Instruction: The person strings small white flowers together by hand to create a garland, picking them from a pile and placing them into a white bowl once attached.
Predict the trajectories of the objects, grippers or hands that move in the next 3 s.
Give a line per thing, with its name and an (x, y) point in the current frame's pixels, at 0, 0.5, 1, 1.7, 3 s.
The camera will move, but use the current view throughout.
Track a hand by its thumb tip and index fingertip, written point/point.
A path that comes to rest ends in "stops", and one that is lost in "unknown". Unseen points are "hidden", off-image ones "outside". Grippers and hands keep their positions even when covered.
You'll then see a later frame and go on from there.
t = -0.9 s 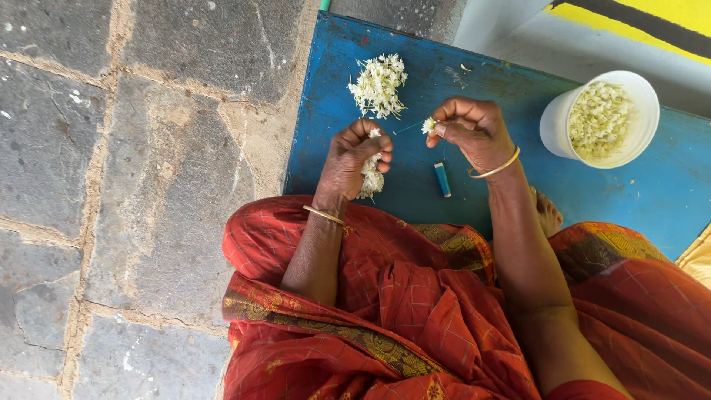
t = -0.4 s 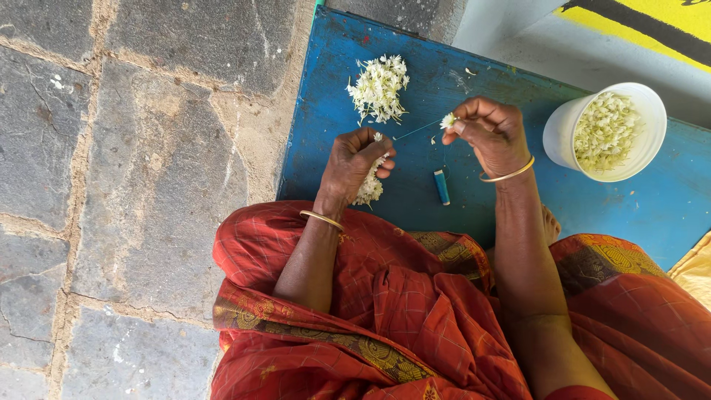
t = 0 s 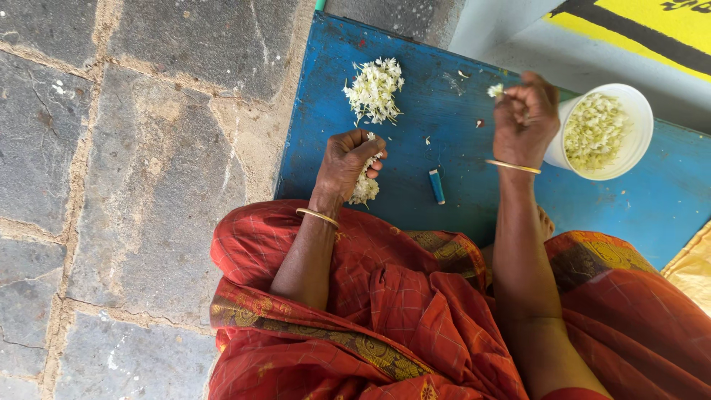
white flower garland on thread: (364, 183) (363, 178) (362, 177) (362, 178) (358, 170)
small white flower: (495, 91) (376, 133) (368, 131) hidden hidden
left hand: (381, 141)/(382, 148) (377, 139)/(376, 147) (372, 136)/(374, 140) (374, 138)/(371, 147) (355, 131)/(358, 125)
right hand: (507, 100)/(507, 97) (385, 135)/(387, 131) (381, 140)/(378, 130) (392, 142)/(390, 142) (376, 142)/(375, 141)

